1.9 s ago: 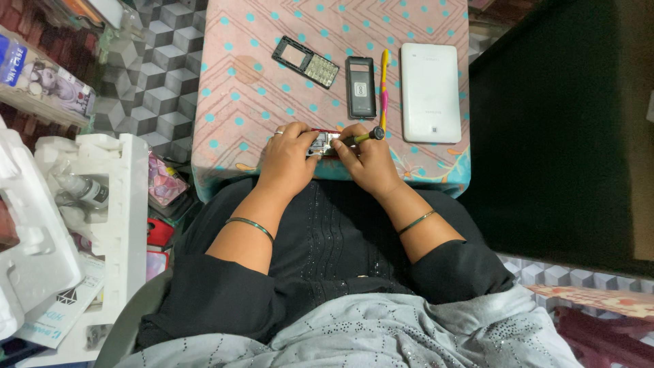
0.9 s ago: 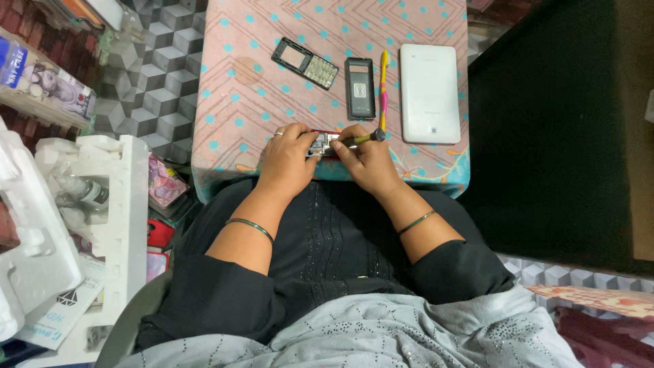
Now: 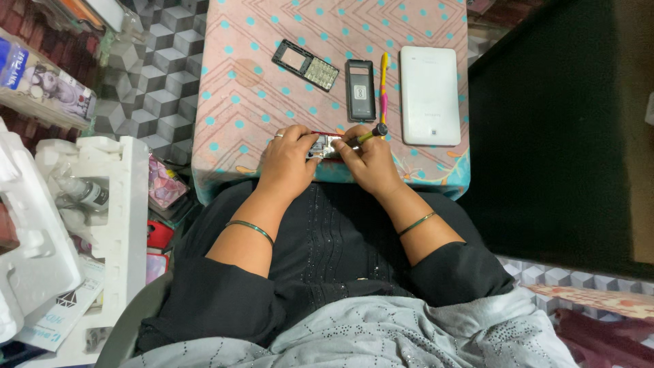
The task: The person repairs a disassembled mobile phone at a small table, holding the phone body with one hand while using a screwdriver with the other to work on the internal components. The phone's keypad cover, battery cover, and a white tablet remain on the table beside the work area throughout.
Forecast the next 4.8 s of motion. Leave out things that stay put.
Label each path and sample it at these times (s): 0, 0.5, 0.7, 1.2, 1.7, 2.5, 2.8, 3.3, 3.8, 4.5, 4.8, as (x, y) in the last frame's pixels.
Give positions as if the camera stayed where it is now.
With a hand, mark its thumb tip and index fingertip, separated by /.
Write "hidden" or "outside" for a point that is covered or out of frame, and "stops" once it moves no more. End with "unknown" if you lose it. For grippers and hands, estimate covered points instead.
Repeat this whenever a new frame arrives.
yellow and black screwdriver: (365, 136) (371, 135) (371, 139) (368, 140) (368, 138) (396, 126) (369, 141) stops
right hand: (337, 143)/(343, 142) (342, 143)/(349, 143) (342, 142)/(348, 138) (342, 143)/(346, 139) (340, 140)/(346, 136) (358, 124)/(364, 124) (341, 143)/(345, 135) (342, 145)/(345, 137) (344, 144)/(348, 139) (340, 149)/(344, 142) (339, 149)/(343, 143)

